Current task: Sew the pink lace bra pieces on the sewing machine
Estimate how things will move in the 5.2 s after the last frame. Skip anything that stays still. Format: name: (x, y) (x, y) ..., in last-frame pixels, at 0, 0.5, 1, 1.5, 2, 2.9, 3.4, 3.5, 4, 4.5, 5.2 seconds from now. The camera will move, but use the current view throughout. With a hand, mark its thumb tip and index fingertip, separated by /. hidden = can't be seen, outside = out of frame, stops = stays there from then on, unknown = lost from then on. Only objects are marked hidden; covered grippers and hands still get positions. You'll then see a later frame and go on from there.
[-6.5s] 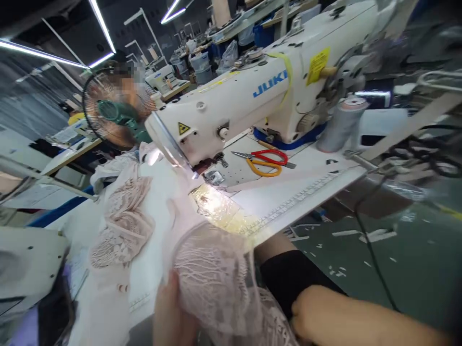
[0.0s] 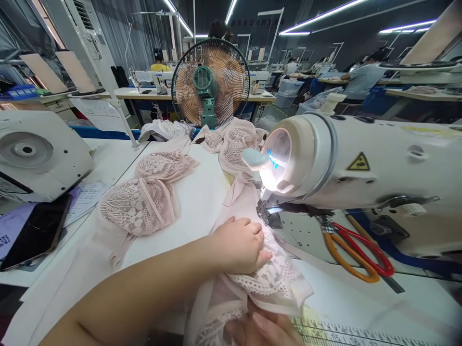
pink lace bra piece: (245, 284) (235, 272) (229, 262) (229, 260) (212, 260) (212, 251) (216, 227) (215, 225) (215, 231) (216, 224) (223, 207)
left hand: (272, 256)/(262, 240) (264, 245)/(260, 231) (259, 234)/(256, 221) (254, 219)/(242, 222) (224, 240)/(238, 241) (262, 264)/(267, 252) (256, 238)/(261, 231) (256, 235)/(260, 230) (255, 228)/(258, 225) (249, 210)/(255, 210) (230, 232)/(227, 234)

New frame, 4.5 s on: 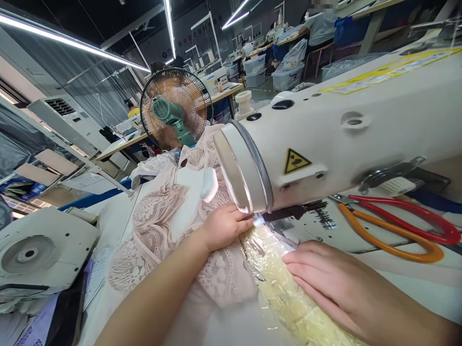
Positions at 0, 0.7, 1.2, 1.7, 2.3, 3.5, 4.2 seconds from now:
pink lace bra piece: (220, 255) (215, 238) (248, 280) (254, 273) (259, 283) (259, 277) (259, 269)
left hand: (249, 225)/(257, 221) (232, 265)/(229, 270) (246, 233)/(241, 235) (245, 241)/(253, 221) (266, 257)/(260, 239) (269, 247)/(256, 233) (255, 256)/(251, 245)
right hand: (300, 274)/(283, 276) (300, 272)/(291, 281) (283, 320)/outside (287, 283)/(272, 259) (293, 295)/(278, 263) (286, 275)/(275, 258) (303, 300)/(293, 299)

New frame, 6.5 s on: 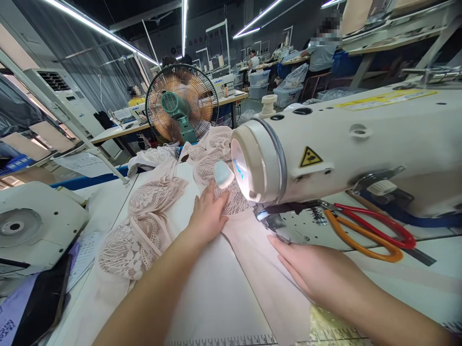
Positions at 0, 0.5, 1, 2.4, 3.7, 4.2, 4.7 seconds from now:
pink lace bra piece: (238, 211) (231, 221) (227, 209) (218, 198) hidden hidden (217, 168)
left hand: (223, 216)/(228, 195) (283, 306)/(274, 280) (255, 270)/(264, 267) (266, 273)/(251, 250) unknown

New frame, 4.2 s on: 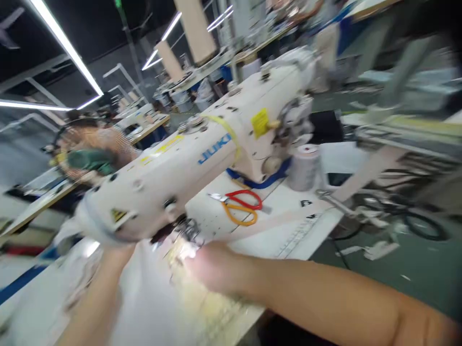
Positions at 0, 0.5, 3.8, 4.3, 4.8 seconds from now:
pink lace bra piece: hidden (68, 345) outside outside outside
left hand: (148, 218)/(144, 217) outside unknown
right hand: (210, 274)/(197, 272) (194, 276)/(196, 275) outside outside (192, 335)/(211, 332)

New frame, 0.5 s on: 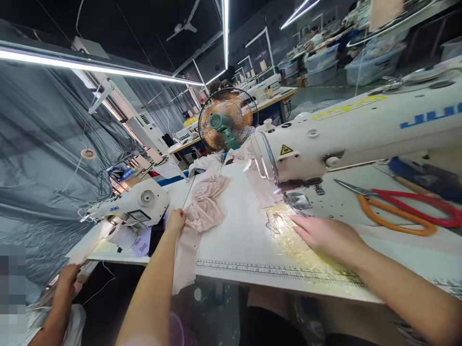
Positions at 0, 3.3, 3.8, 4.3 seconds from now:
pink lace bra piece: (201, 210) (280, 262) (298, 267) (303, 276)
right hand: (296, 226)/(293, 229) (311, 277)/(310, 265) (286, 250)/(309, 261) (293, 249)/(317, 257)

